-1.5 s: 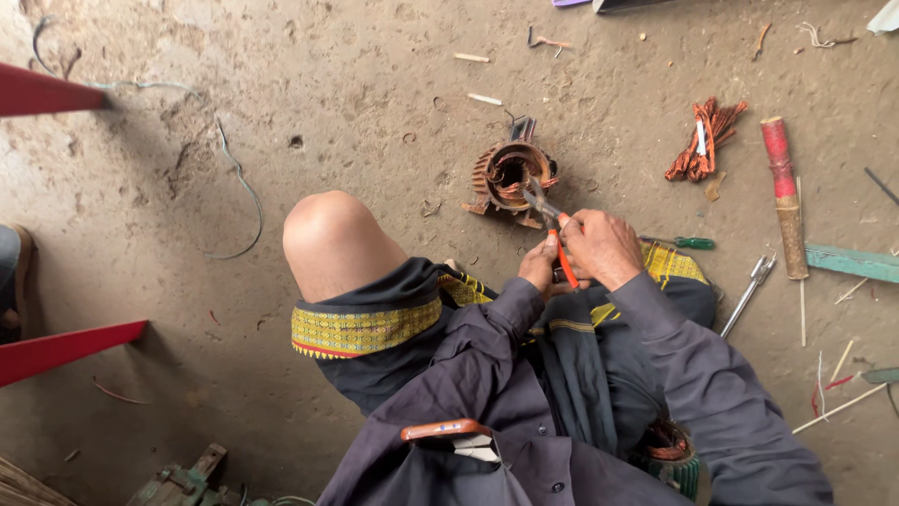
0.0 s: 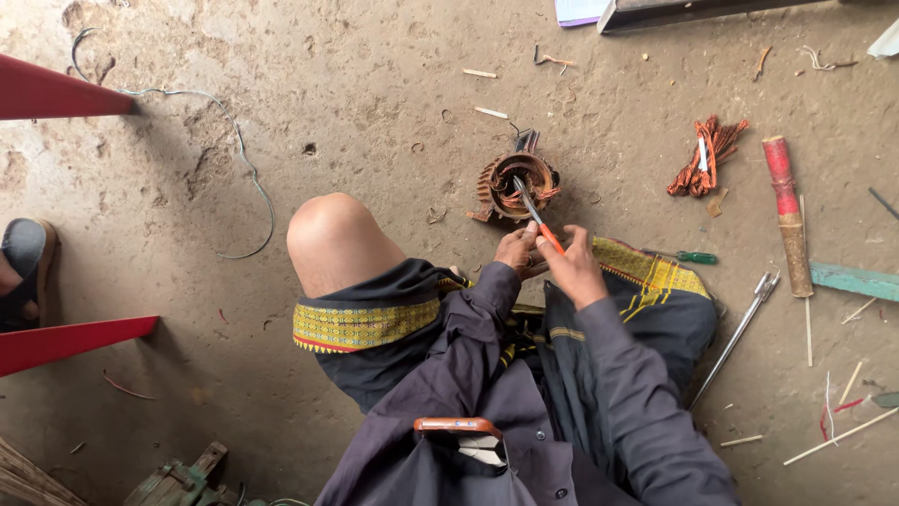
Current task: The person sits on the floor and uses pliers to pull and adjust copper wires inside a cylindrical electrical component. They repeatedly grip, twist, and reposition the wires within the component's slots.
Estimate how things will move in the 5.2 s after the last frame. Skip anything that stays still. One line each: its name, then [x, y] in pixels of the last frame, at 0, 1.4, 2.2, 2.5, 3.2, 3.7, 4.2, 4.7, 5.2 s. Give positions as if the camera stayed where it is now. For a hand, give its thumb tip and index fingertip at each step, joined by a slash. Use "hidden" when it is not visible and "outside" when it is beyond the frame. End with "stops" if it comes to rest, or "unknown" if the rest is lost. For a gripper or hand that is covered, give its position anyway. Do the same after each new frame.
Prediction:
orange-handled cutting pliers: [538, 219] [585, 303] [593, 302] [603, 301] [605, 297] [598, 288] [593, 291] [595, 294] [568, 274]
left hand: [531, 222]/[543, 230] [487, 211]/[490, 187] [497, 207]/[482, 192] [495, 212]/[487, 191] [484, 193]/[478, 191] [497, 196]/[490, 186] [504, 197]/[500, 185] [529, 187]/[520, 184] [545, 283]/[544, 271]
right hand: [543, 244]/[571, 225] [570, 326]/[565, 332] [574, 326]/[573, 337] [579, 323]/[576, 333] [584, 320]/[577, 331] [583, 312]/[568, 317] [578, 313]/[564, 319] [582, 317]/[566, 321] [561, 305]/[559, 290]

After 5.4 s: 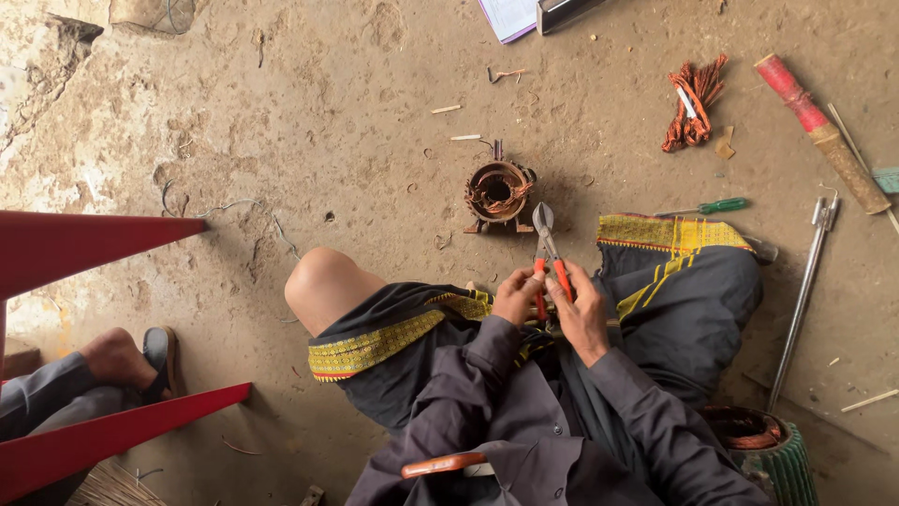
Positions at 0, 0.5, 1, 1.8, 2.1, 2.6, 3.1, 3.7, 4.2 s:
orange-handled cutting pliers: [548, 256] [531, 263] [531, 237] [518, 231] [518, 224] [527, 212] [531, 200] [535, 210] [543, 214]
left hand: [538, 275]/[542, 272] [523, 267]/[537, 293] [510, 246]/[518, 254] [501, 241]/[505, 250] [501, 240]/[506, 245] [523, 222]/[537, 225] [530, 205]/[546, 211] [538, 215]/[562, 228] [561, 220]/[562, 234]
right hand: [549, 285]/[557, 265] [539, 269]/[536, 280] [542, 241]/[532, 257] [530, 238]/[520, 252] [524, 231]/[517, 244] [536, 199]/[540, 209] [529, 181]/[538, 191] [531, 226]/[554, 221] [554, 251]/[559, 255]

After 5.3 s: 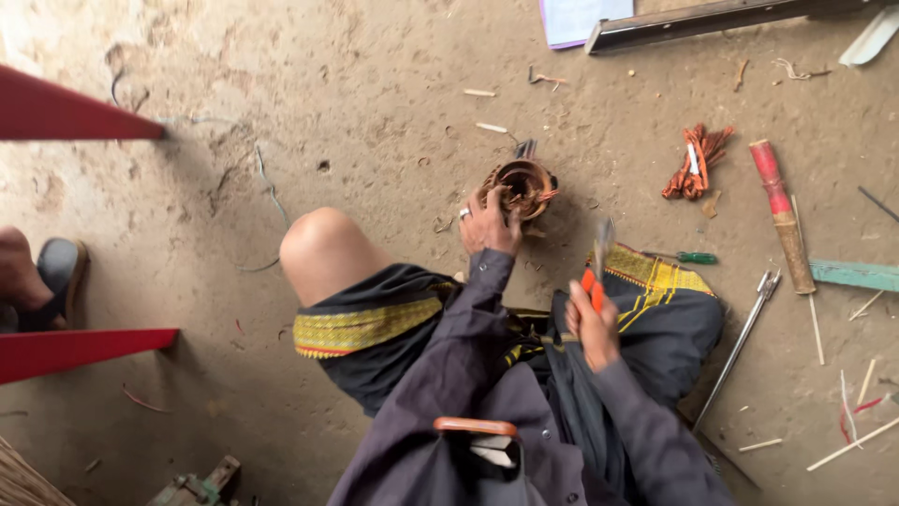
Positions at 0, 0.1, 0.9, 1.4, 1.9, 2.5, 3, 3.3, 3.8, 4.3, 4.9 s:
orange-handled cutting pliers: [597, 275] [612, 301] [631, 316] [555, 271] [540, 260] [558, 253] [574, 227] [566, 220] [552, 222] [542, 221] [569, 255]
left hand: [519, 213]/[505, 191] [519, 206]/[514, 182] [503, 200]/[502, 193] [547, 292]/[549, 295] [531, 274]/[546, 278] [552, 264]/[570, 280] [587, 244]/[606, 245] [583, 243]/[600, 240] [560, 238]/[574, 239] [551, 226]/[553, 245] [536, 229]/[508, 220]
right hand: [576, 290]/[577, 305] [591, 311]/[592, 329] [618, 326]/[610, 328] [560, 293]/[556, 285] [553, 275]/[545, 281] [573, 253]/[564, 261] [568, 222]/[576, 228] [561, 218]/[569, 222] [551, 223]/[554, 221] [547, 248]/[562, 235] [554, 266]/[551, 268]

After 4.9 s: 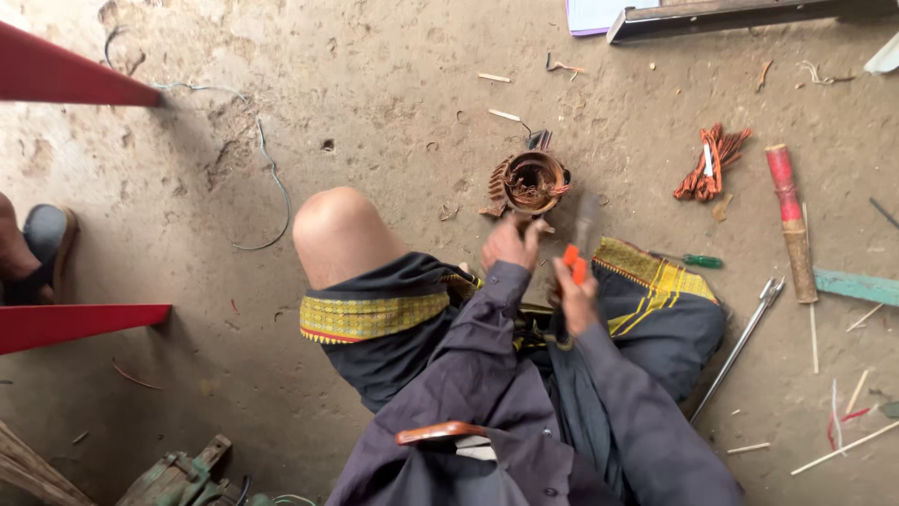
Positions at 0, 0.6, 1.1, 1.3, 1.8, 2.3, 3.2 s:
orange-handled cutting pliers: [577, 253] [653, 319] [648, 313] [647, 314] [643, 311] [634, 307] [624, 299]
left hand: [544, 225]/[515, 216] [512, 192]/[501, 186] [509, 199]/[501, 189] [505, 194]/[497, 185] [530, 231]/[503, 191] [536, 223]/[491, 184] [500, 197]/[502, 192]
right hand: [561, 264]/[558, 267] [627, 332]/[619, 337] [623, 327]/[615, 332] [623, 327]/[615, 331] [617, 324]/[610, 326] [611, 322]/[601, 324] [606, 314]/[592, 317]

